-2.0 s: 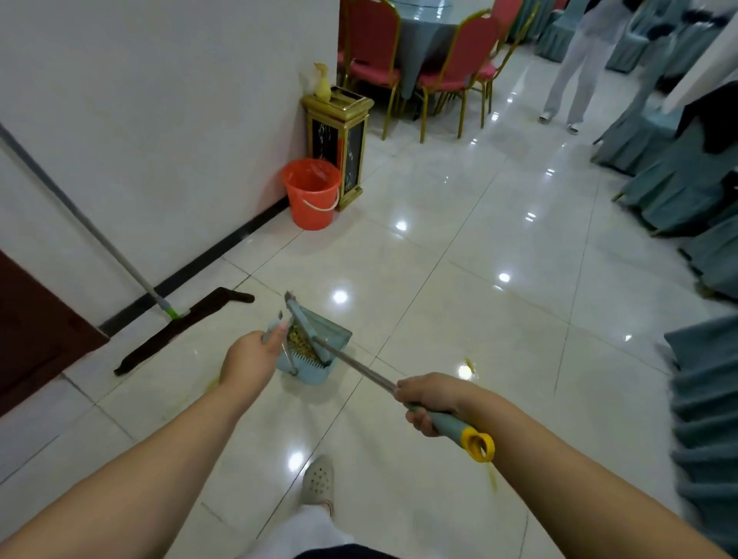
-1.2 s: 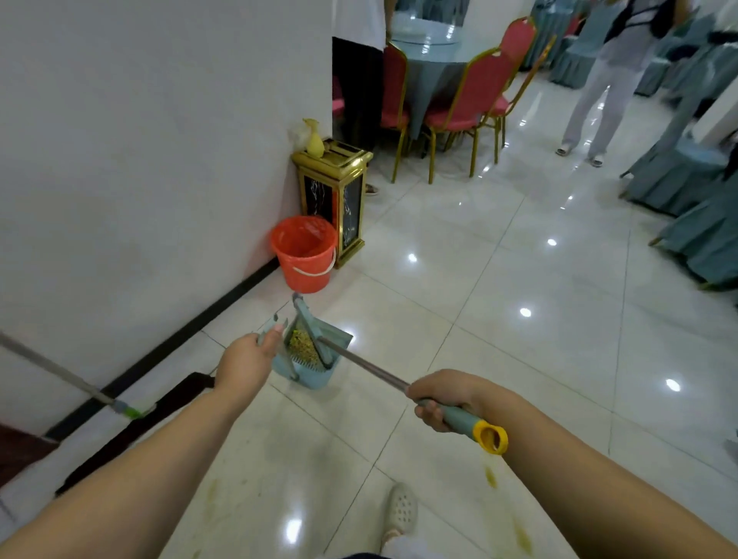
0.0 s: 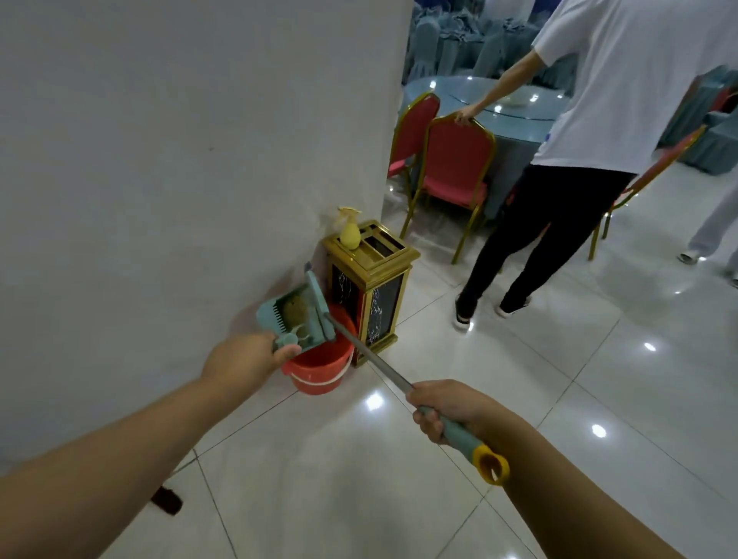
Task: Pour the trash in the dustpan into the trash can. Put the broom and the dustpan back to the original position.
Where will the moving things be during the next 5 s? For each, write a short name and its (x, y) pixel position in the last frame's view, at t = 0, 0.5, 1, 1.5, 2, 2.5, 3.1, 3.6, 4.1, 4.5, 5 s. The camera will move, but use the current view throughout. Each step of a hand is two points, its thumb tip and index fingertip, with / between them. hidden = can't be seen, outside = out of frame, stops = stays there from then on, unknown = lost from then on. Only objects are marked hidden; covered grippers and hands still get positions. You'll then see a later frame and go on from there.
teal long-handled dustpan: (296, 319) (334, 308) (367, 311) (372, 307) (385, 320) (383, 323) (382, 323) (385, 328) (375, 380) (381, 447) (440, 444)
teal broom with yellow tip: (378, 362) (418, 328) (460, 322) (460, 309) (470, 316) (463, 317) (463, 316) (454, 333) (442, 344) (440, 342) (466, 351)
left hand: (299, 341)/(270, 360) (366, 363)/(344, 355) (409, 414)/(387, 406) (405, 417)/(386, 408) (417, 436)/(402, 425) (411, 436)/(392, 426) (422, 406)/(402, 396) (414, 341)/(384, 355) (343, 372)/(343, 414) (335, 382)/(343, 434) (396, 391)/(407, 421)
right hand: (408, 401)/(408, 403) (452, 360)/(451, 362) (489, 347)/(495, 345) (493, 337)/(491, 336) (500, 343)/(500, 342) (491, 343)/(490, 342) (490, 342)/(493, 342) (478, 354)/(482, 358) (466, 364)/(470, 365) (460, 350)/(448, 349) (485, 332)/(464, 334)

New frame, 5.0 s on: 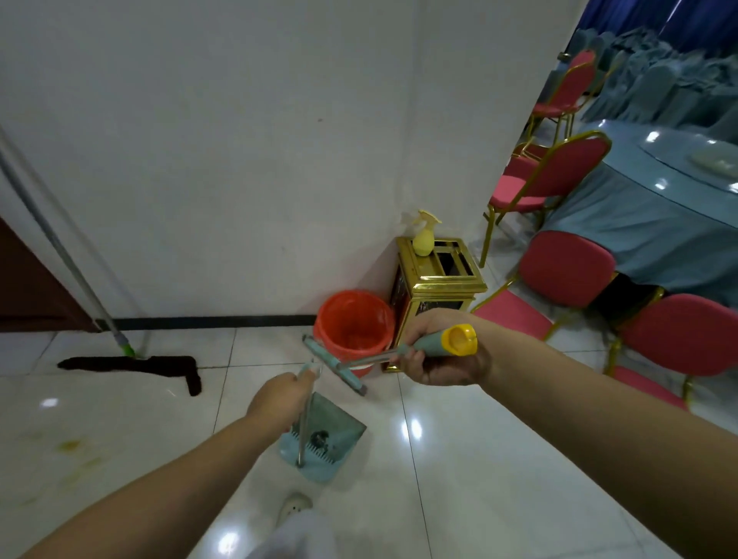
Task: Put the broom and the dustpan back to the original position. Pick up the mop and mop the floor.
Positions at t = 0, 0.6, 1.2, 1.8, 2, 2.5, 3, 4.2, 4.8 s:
teal long-handled dustpan: (321, 438) (388, 383) (394, 360) (425, 370) (435, 382) (452, 381) (446, 353) (393, 410) (393, 410)
teal broom with yellow tip: (381, 358) (425, 349) (427, 335) (460, 335) (480, 344) (515, 341) (502, 319) (474, 316) hidden
left hand: (310, 364)/(307, 398) (410, 391)/(415, 405) (436, 380)/(440, 383) (437, 365)/(467, 396) (445, 374)/(475, 402) (490, 387)/(501, 395) (481, 352)/(489, 362) (402, 328)/(420, 327) (181, 318)/(195, 308)
right hand: (406, 349)/(394, 345) (445, 347)/(441, 358) (458, 330)/(453, 347) (485, 331)/(481, 346) (501, 340)/(495, 352) (518, 341)/(529, 344) (518, 319)/(499, 316) (466, 326)/(461, 325) (236, 276)/(232, 275)

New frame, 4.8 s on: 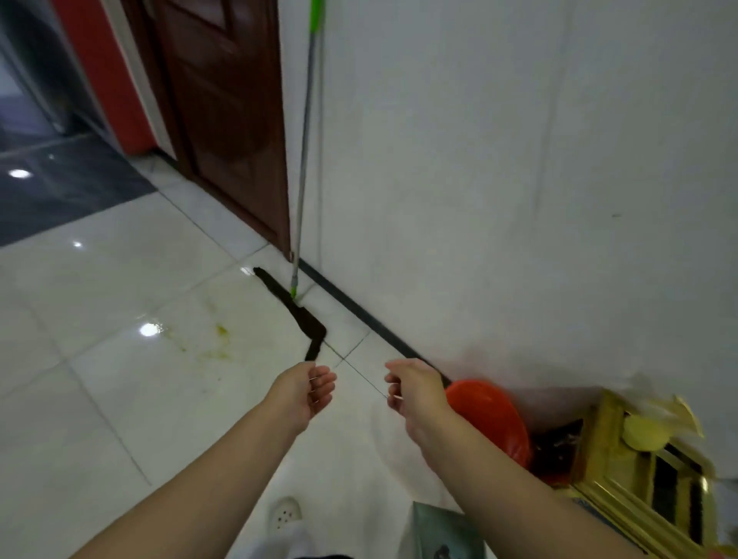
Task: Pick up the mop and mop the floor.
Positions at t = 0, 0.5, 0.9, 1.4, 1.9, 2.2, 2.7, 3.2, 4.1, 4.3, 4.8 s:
flat mop with green grip: (304, 150) (304, 150) (304, 150) (307, 126) (305, 142) (304, 141) (270, 143) (259, 262) (319, 422) (316, 454) (318, 476)
left hand: (314, 370)/(331, 373) (218, 280)/(231, 273) (236, 194)/(247, 188) (247, 169)/(255, 165) (230, 192)/(240, 187) (208, 211)/(219, 203) (112, 278)/(126, 266) (110, 346)/(127, 337) (296, 448)/(314, 466) (310, 504)/(323, 509) (320, 543)/(336, 549)
right hand: (390, 371)/(386, 370) (311, 257)/(305, 253) (309, 162)/(305, 157) (302, 115)/(300, 117) (288, 108)/(292, 122) (284, 121)/(289, 129) (230, 142)/(236, 143) (196, 284)/(195, 287) (296, 474)/(287, 488) outside outside

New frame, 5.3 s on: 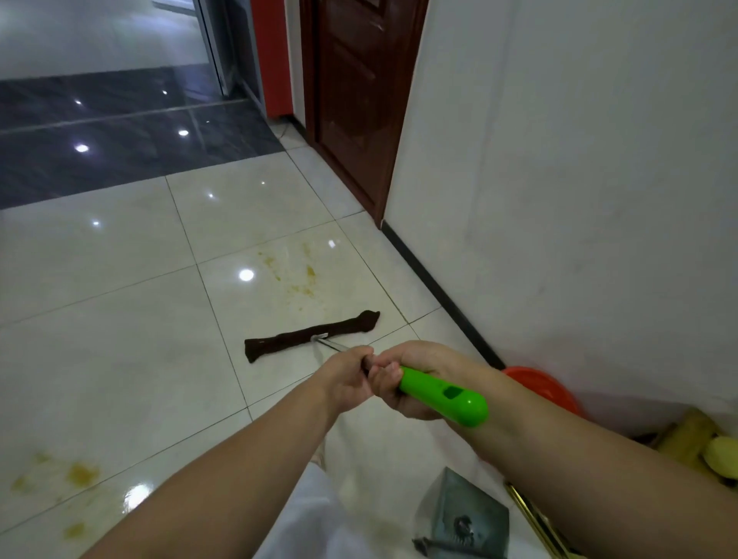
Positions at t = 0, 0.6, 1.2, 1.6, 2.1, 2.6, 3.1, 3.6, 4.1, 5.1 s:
flat mop with green grip: (367, 364) (333, 242) (308, 196) (337, 211) (419, 242) (426, 234) (399, 175) (376, 141) (386, 128) (417, 131)
left hand: (373, 356)/(369, 359) (335, 247)/(334, 247) (310, 193)/(316, 207) (334, 215)/(338, 218) (410, 254)/(419, 252) (416, 248)/(422, 244) (392, 193)/(396, 187) (371, 156)/(375, 153) (377, 135)/(383, 131) (405, 142)/(413, 137)
right hand: (368, 369)/(372, 371) (325, 237)/(326, 235) (300, 182)/(299, 183) (332, 202)/(334, 202) (425, 237)/(422, 233) (427, 226)/(437, 222) (401, 162)/(403, 158) (375, 129)/(377, 127) (386, 125)/(390, 124) (425, 127)/(431, 119)

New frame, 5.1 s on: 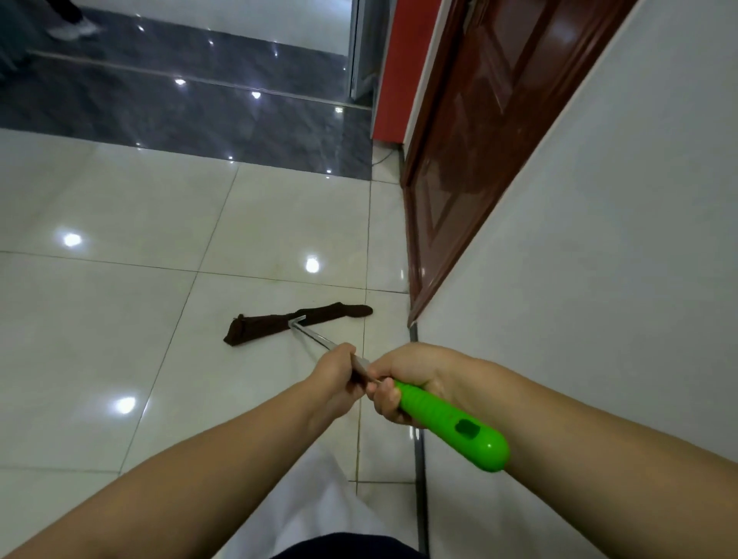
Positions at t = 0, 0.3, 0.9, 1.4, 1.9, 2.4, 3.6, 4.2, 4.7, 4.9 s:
flat mop with green grip: (361, 367) (331, 328) (286, 207) (270, 167) (302, 203) (383, 263) (338, 159) (349, 114) (348, 113) (337, 114)
left hand: (354, 353)/(360, 364) (328, 318)/(333, 324) (287, 209)/(290, 208) (273, 166)/(281, 175) (300, 201)/(307, 213) (377, 257)/(383, 264) (339, 161)/(341, 171) (345, 112)/(347, 126) (342, 119)/(347, 129) (330, 125)/(334, 119)
right hand: (364, 381)/(369, 387) (333, 340)/(334, 338) (279, 202)/(277, 201) (265, 158)/(260, 157) (299, 200)/(295, 192) (384, 259)/(383, 250) (335, 150)/(329, 153) (352, 109)/(348, 113) (354, 108)/(356, 102) (346, 112)/(342, 108)

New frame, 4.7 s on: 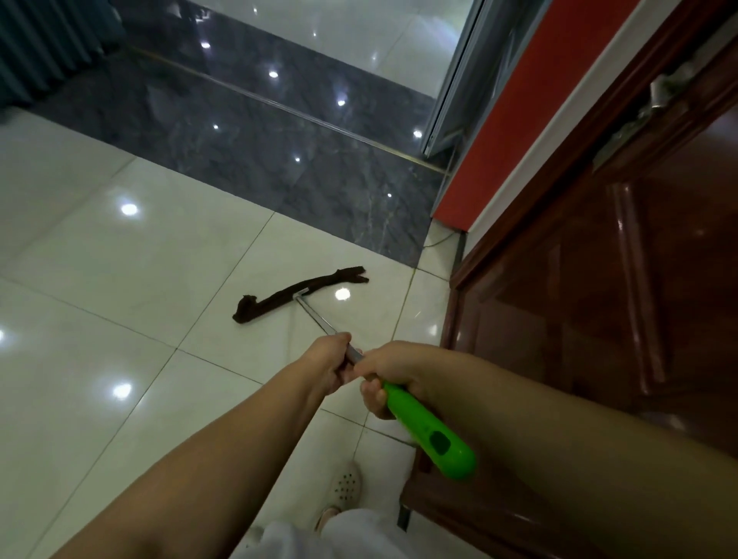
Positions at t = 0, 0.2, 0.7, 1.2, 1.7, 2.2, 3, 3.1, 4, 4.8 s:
flat mop with green grip: (353, 355) (316, 402) (219, 542) (177, 449) (232, 280) (267, 256) (218, 253) (201, 247) (62, 166) (175, 149)
left hand: (350, 337)/(356, 348) (314, 377)/(315, 391) (237, 485)/(238, 515) (189, 417)/(198, 423) (228, 268)/(237, 273) (261, 255)/(267, 255) (213, 257)/(223, 258) (194, 251)/(206, 250) (57, 174)/(70, 178) (161, 169)/(170, 162)
right hand: (355, 385)/(357, 388) (320, 436)/(311, 437) outside (151, 494)/(145, 492) (230, 292)/(226, 286) (272, 259)/(267, 256) (223, 247)/(206, 254) (206, 240)/(192, 251) (68, 159)/(51, 150) (193, 138)/(192, 124)

